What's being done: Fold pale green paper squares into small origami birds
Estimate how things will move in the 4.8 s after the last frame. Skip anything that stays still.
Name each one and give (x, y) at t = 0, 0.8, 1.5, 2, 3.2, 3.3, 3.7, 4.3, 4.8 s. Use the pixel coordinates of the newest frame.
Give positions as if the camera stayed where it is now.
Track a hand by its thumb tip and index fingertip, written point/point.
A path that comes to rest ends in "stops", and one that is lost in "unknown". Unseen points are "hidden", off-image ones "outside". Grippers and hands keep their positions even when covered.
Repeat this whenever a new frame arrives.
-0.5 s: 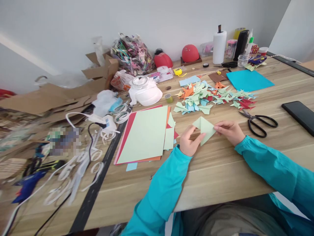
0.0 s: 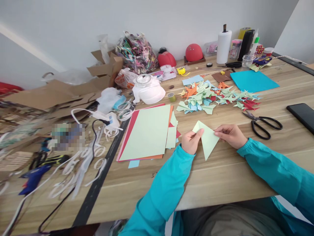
folded pale green paper: (208, 139) (209, 143) (211, 148) (213, 150) (213, 151) (213, 151) (213, 152) (215, 156) (214, 159)
left hand: (204, 130)/(203, 138) (209, 134)/(208, 138) (214, 138)/(207, 145) (213, 136)/(208, 134) (218, 141)/(214, 141) (218, 141)/(215, 142) (217, 140)/(214, 142) (221, 142)/(215, 139) (219, 141)/(211, 146)
right hand: (214, 134)/(214, 134) (213, 140)/(215, 141) (214, 138)/(217, 139) (214, 137)/(216, 137) (214, 135)/(215, 138) (214, 134)/(216, 138) (213, 137)/(217, 139) (214, 137)/(222, 142) (213, 134)/(220, 143)

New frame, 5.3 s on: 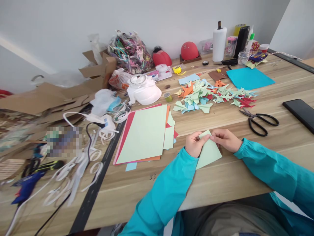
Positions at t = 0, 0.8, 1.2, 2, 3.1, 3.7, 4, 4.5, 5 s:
folded pale green paper: (209, 151) (209, 158) (201, 141) (201, 126) (201, 120) (198, 119) (201, 120) (202, 123) (200, 129)
black scissors: (257, 121) (257, 121) (257, 121) (257, 118) (231, 123) (223, 135) stops
left hand: (211, 136)/(207, 139) (209, 134)/(207, 141) (193, 124)/(194, 128) (206, 130)/(204, 132) (213, 127)/(206, 123) (210, 125)/(205, 123) (213, 129)/(206, 123) (208, 126)/(209, 130) (211, 128)/(213, 128)
right hand: (210, 137)/(216, 143) (208, 143)/(215, 148) (208, 137)/(214, 142) (249, 120)/(249, 120) (224, 124)/(219, 114) (226, 128)/(211, 137) (225, 127)/(212, 138) (230, 128)/(211, 133) (229, 127)/(210, 129)

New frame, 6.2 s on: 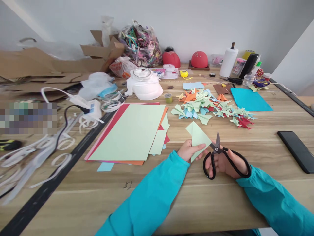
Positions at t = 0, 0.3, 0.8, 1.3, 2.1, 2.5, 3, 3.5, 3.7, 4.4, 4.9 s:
folded pale green paper: (198, 138) (199, 138) (197, 137) (197, 137) (203, 139) (199, 144) (200, 144) (198, 145) (202, 150) stops
black scissors: (221, 156) (221, 156) (222, 156) (222, 157) (228, 153) (225, 157) (224, 157) (225, 156) stops
right hand: (227, 149)/(206, 150) (227, 149)/(208, 154) (231, 143)/(206, 141) (228, 147)/(206, 142) (234, 137)/(213, 151) (230, 142)/(205, 151) (231, 139)/(205, 146) (232, 139)/(207, 142) (231, 141)/(205, 146) (232, 137)/(207, 142) (232, 138)/(207, 144)

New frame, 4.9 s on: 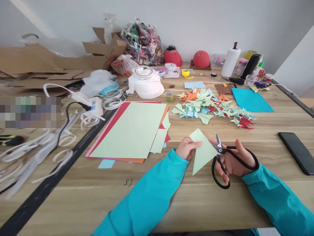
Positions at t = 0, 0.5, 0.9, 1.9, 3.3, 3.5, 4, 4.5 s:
folded pale green paper: (203, 150) (205, 150) (204, 150) (206, 151) (208, 157) (209, 157) (204, 153) (203, 135)
black scissors: (228, 157) (227, 158) (226, 157) (226, 156) (227, 158) (227, 158) (237, 144) (228, 150)
left hand: (204, 144)/(206, 143) (205, 144)/(208, 144) (204, 142)/(206, 142) (206, 144)/(207, 144) (207, 145)/(213, 144) (207, 145)/(214, 143) (202, 141)/(202, 144) (197, 132)/(199, 145)
right hand: (233, 138)/(207, 144) (232, 138)/(207, 146) (234, 136)/(207, 144) (234, 137)/(207, 144) (233, 140)/(204, 150) (235, 139)/(205, 146) (249, 129)/(221, 128) (228, 151)/(216, 134)

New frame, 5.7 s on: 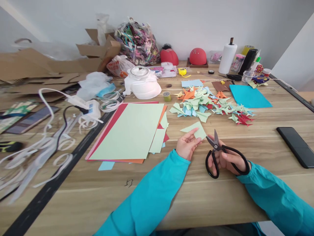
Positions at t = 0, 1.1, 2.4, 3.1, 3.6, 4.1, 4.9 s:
folded pale green paper: (195, 130) (194, 128) (191, 134) stops
left hand: (203, 140)/(199, 129) (204, 141)/(201, 135) (201, 138)/(202, 137) (206, 140)/(207, 140) stops
right hand: (221, 154)/(208, 138) (222, 154)/(210, 136) (221, 159)/(208, 138) (220, 156)/(207, 139) (220, 156)/(207, 141) (227, 145)/(205, 141) (230, 142)/(206, 139)

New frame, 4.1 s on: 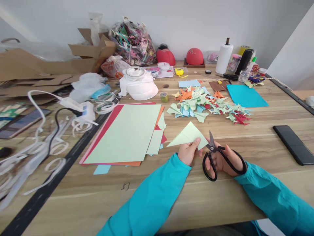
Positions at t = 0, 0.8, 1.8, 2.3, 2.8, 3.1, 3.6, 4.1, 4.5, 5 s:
folded pale green paper: (189, 135) (188, 135) (185, 132) (185, 131) (194, 137) (197, 140) (210, 137) (212, 140) (206, 133) (189, 135)
black scissors: (219, 155) (220, 155) (222, 154) (220, 156) (225, 147) (225, 147) (230, 143) (232, 145) (233, 145) (224, 149)
pale green paper offcut strip: hidden hidden hidden hidden hidden hidden (182, 137) (159, 140) (157, 146) (157, 146)
left hand: (201, 139)/(207, 140) (199, 137)/(205, 141) (198, 135)/(199, 143) (197, 135)/(196, 146) (207, 147)/(207, 152) (210, 153)/(210, 155) (187, 143)/(185, 141) (161, 148)/(157, 144) (218, 144)/(214, 149) (205, 140)/(201, 139)
right hand: (224, 145)/(203, 142) (227, 142)/(203, 140) (232, 142)/(208, 137) (227, 145)/(204, 141) (214, 150)/(214, 136) (214, 152)/(214, 139) (220, 144)/(219, 132) (221, 147)/(221, 134) (222, 150)/(219, 135) (216, 152)/(215, 137)

